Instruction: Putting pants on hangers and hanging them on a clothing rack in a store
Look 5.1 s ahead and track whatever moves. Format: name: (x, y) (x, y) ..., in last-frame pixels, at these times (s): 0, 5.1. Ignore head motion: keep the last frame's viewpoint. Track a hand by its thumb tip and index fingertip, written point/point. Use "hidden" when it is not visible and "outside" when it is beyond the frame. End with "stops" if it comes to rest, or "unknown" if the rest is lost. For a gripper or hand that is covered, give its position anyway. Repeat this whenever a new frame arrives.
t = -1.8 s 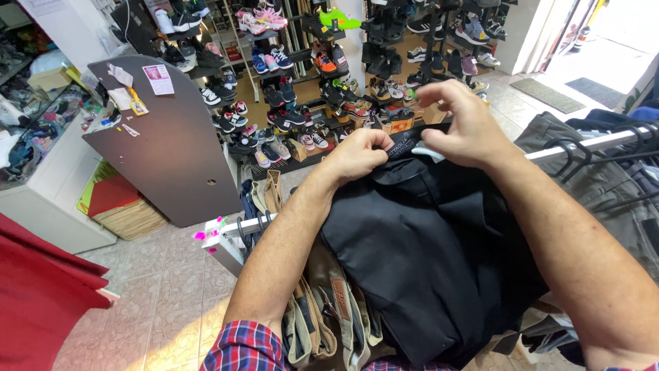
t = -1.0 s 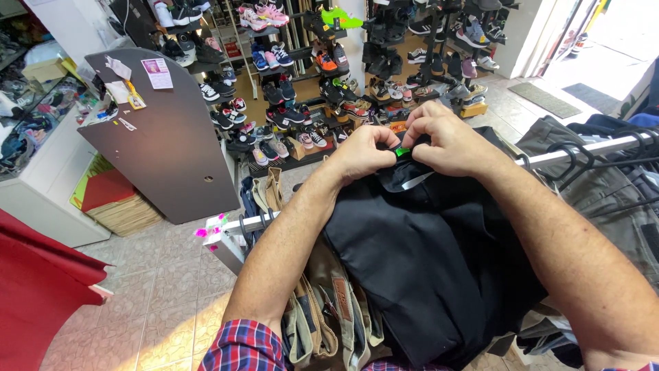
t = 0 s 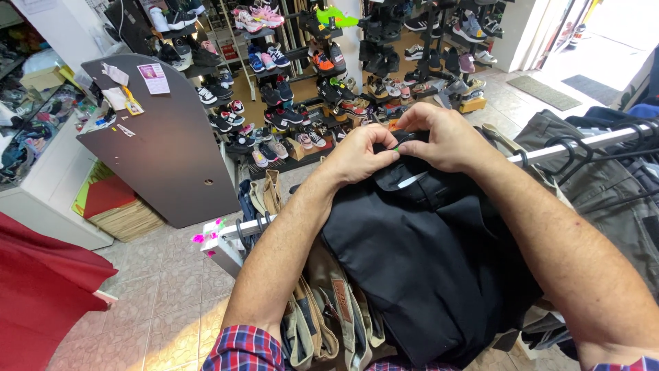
black pants: (430, 249) (286, 235)
left hand: (396, 157)/(396, 154) (253, 174)/(241, 162)
right hand: (400, 149)/(396, 126) outside

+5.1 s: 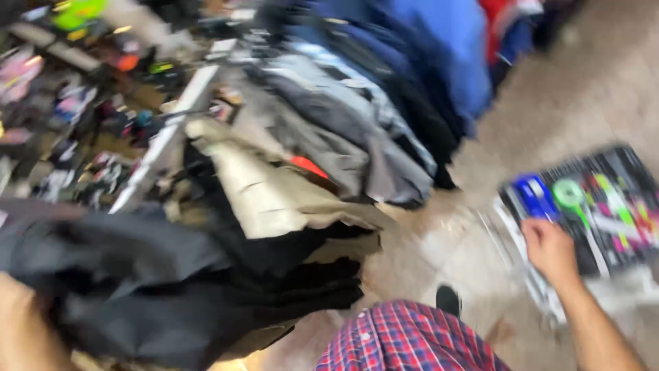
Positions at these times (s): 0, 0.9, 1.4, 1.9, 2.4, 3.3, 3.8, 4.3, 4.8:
black pants: (144, 283) (133, 314) (144, 296) (144, 295) (146, 299) (132, 306) (132, 304) (134, 301) (142, 297)
small green price tag: hidden hidden (37, 228) (39, 226) (43, 225) (27, 237) (26, 237) (30, 237) (39, 234)
left hand: (51, 277)/(31, 277) (63, 221)/(65, 213) (59, 233)/(59, 216) (52, 237)/(50, 218) (42, 234)/(45, 224) (37, 237)/(37, 229) (40, 237)/(37, 228) (39, 238)/(36, 228) (40, 241)/(36, 233)
right hand: (527, 230)/(523, 225) outside (32, 235)/(20, 231) (40, 230)/(29, 222) (51, 226)/(56, 215) (28, 233)/outside (22, 235)/outside (26, 236)/outside (39, 226)/outside

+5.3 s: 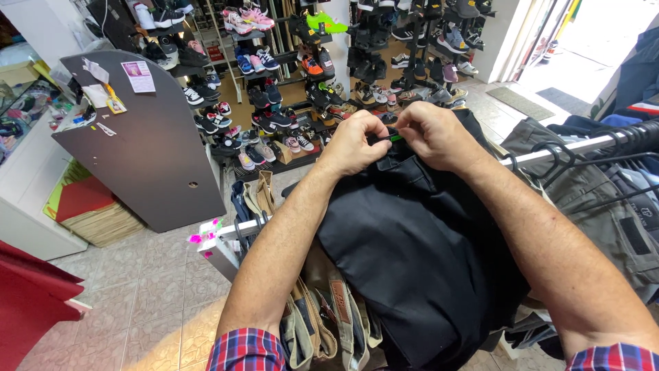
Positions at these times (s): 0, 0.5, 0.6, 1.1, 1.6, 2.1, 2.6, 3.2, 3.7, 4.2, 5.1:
left hand: (387, 145)/(386, 139) (387, 143)/(386, 136) (387, 142)/(385, 136) (393, 139)/(393, 130) (384, 132)/(386, 133) (384, 133)/(386, 136) (393, 147)/(389, 141) (393, 156)/(385, 144) (380, 140)/(386, 138) (380, 131)/(385, 133) (386, 133)/(389, 136)
right hand: (400, 130)/(400, 126) (397, 135)/(396, 131) (396, 136)/(398, 131) (396, 136)/(402, 128) (402, 141)/(389, 118) (400, 142)/(387, 111) (407, 135)/(387, 113) (408, 139)/(383, 116) (394, 146)/(389, 114) (392, 142)/(393, 122) (399, 137)/(389, 111)

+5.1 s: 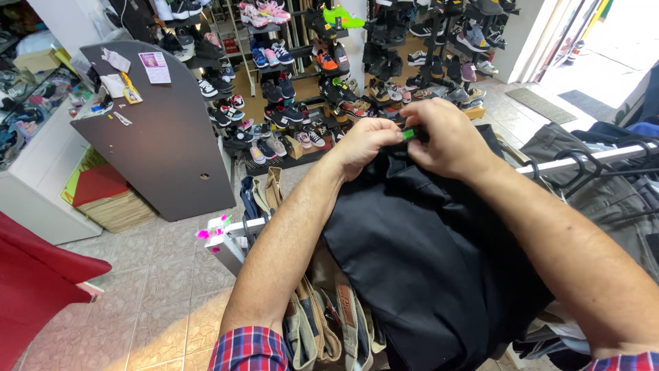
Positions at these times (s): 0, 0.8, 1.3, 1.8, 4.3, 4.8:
black pants: (435, 249) (436, 253) (433, 257) (433, 256) (486, 254) (485, 263)
small green price tag: (408, 134) (404, 137) (405, 138) (406, 139) (434, 140) (442, 153)
left hand: (399, 136)/(402, 138) (407, 145)/(406, 136) (405, 150)/(403, 143) (405, 148)/(403, 143) (442, 184)/(444, 168) (462, 183)/(461, 167)
right hand: (413, 140)/(403, 113) (410, 141)/(406, 114) (401, 141)/(397, 128) (420, 128)/(406, 111) unknown

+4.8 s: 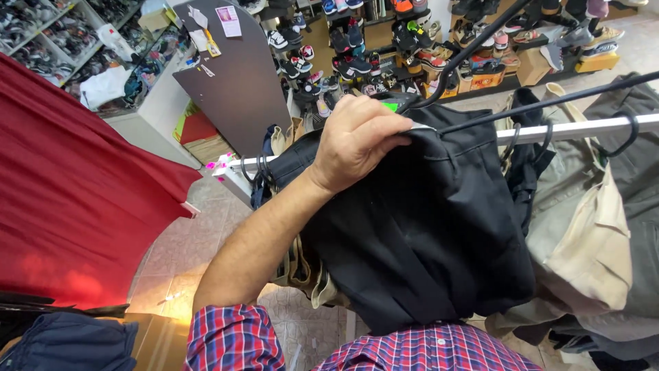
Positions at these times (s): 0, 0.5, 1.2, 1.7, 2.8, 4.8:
black pants: (417, 222) (415, 244) (428, 263) (391, 268) (403, 269) (421, 234)
black plastic hanger: hidden hidden (430, 169) (369, 206) (338, 211) hidden
left hand: (408, 140)/(413, 123) (458, 161)/(443, 144) (381, 214)/(352, 173) (353, 235)/(337, 219) (312, 239)/(302, 224) (423, 184)/(423, 173)

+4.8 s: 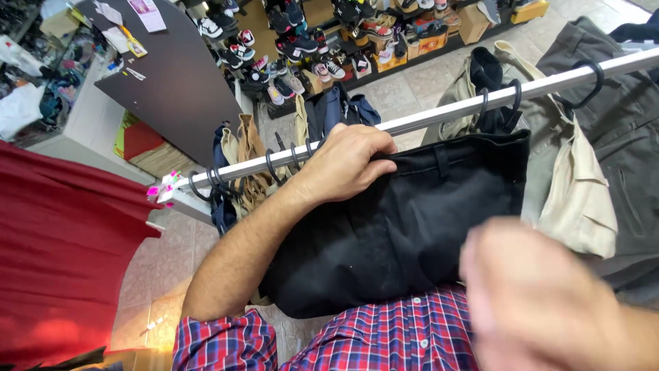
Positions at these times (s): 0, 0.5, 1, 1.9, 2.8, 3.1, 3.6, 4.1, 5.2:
black pants: (402, 225) (396, 230) (395, 227) (368, 246) (367, 240) (364, 240) (362, 240) (359, 242) (351, 259)
left hand: (394, 171)/(391, 159) (392, 170)/(390, 159) (396, 167)/(393, 160) (392, 170)/(385, 166) (387, 177)/(393, 164) (388, 179)/(390, 167) (385, 178)/(392, 172) (388, 181)/(391, 176) (353, 151)/(349, 148)

